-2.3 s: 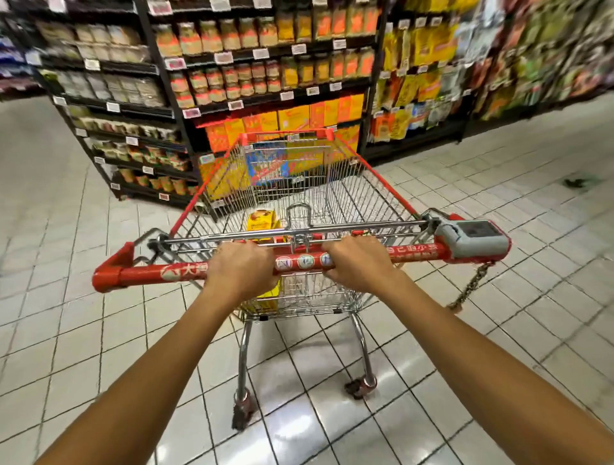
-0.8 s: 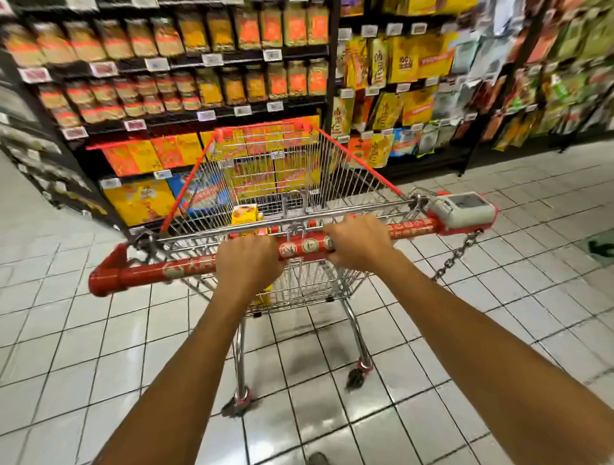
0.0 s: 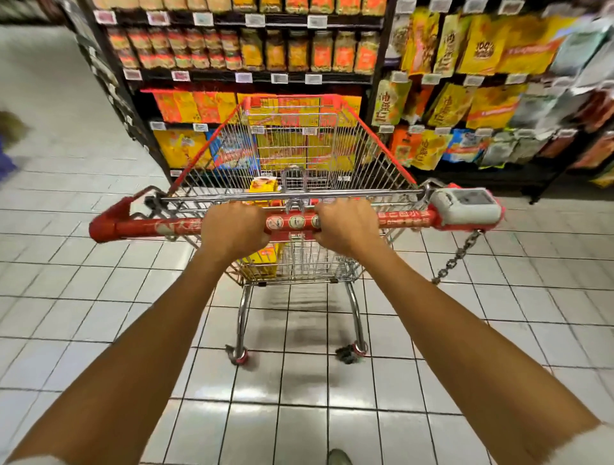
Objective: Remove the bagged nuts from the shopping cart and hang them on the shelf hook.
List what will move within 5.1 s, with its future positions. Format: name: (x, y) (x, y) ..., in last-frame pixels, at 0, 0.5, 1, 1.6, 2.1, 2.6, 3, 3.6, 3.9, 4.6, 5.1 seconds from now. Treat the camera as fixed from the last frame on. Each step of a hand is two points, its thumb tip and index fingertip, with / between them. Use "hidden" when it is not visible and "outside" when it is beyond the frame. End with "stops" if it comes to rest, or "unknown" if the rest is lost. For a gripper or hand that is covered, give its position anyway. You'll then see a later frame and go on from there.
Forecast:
red-handled wire shopping cart: (293, 187) (299, 199) stops
yellow mixed nuts bag: (263, 188) (263, 188) (263, 188) (263, 188) (263, 188) (263, 188) (265, 249) (289, 214) (280, 193) (271, 194) (313, 67)
yellow mixed nuts bag: hidden hidden hidden hidden hidden hidden hidden hidden (277, 200) (275, 228) (294, 82)
left hand: (270, 227)/(250, 223) (361, 201)/(358, 185) (571, 205)/(578, 208) (447, 143)/(455, 136) (353, 131)/(355, 126) (303, 221)/(305, 214) (279, 246)/(281, 258) (289, 210)/(289, 226) (287, 210)/(286, 229) (280, 241)/(281, 250) (277, 102)/(277, 110)
right hand: (305, 228)/(320, 216) (409, 182)/(407, 175) (606, 217)/(595, 226) (465, 121)/(462, 128) (344, 101)/(344, 107) (268, 191)/(269, 196) unknown

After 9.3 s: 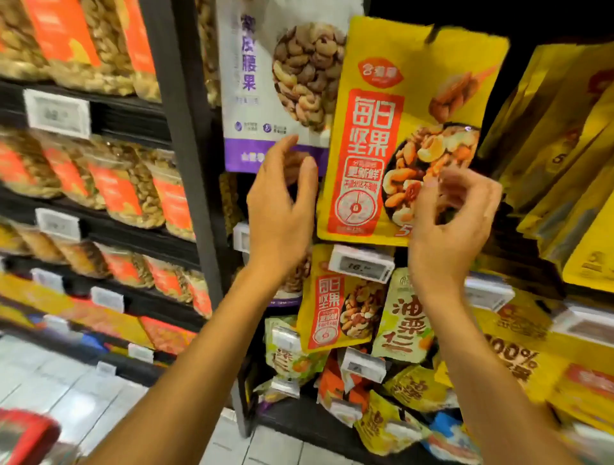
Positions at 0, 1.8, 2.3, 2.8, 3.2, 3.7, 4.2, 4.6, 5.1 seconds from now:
yellow and white macadamia bag: hidden hidden outside outside hidden (105, 456) (530, 202) (565, 169) (566, 164)
yellow and white macadamia bag: hidden outside outside outside outside (395, 453) outside outside outside

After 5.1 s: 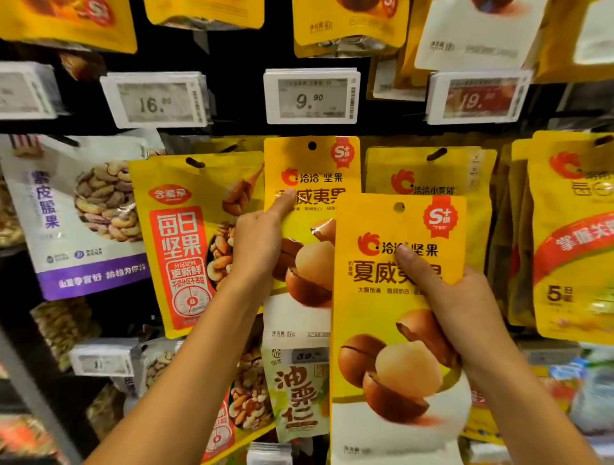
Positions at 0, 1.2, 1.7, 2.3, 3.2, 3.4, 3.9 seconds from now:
yellow and white macadamia bag: (400, 326) (314, 248) (316, 227) hidden hidden hidden hidden
left hand: (290, 188)/(302, 213) (265, 162)/(277, 197) (277, 169)/(285, 190) outside unknown
right hand: (412, 258)/(395, 258) (343, 157)/(330, 204) (340, 168)/(332, 204) outside unknown

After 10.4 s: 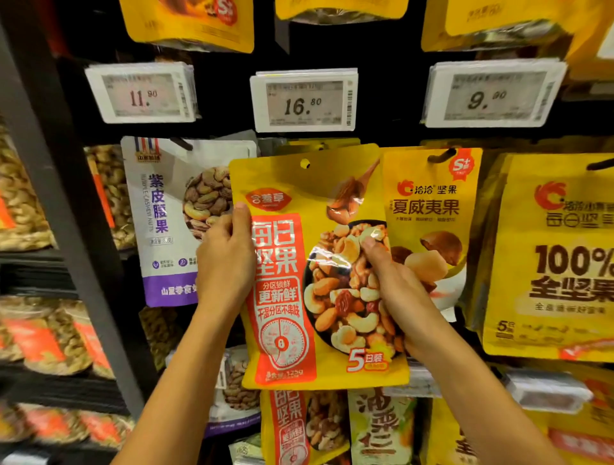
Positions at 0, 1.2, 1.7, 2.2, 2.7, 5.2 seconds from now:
yellow mixed nuts bag: (317, 268) (323, 267) (312, 250) (317, 253) hidden hidden
left hand: (240, 198)/(261, 228) (259, 181)/(270, 221) (301, 285)/(296, 251) (259, 315)/(261, 283) unknown
right hand: (366, 238)/(335, 257) (365, 177)/(365, 216) (336, 266)/(331, 237) (328, 321)/(318, 296) unknown

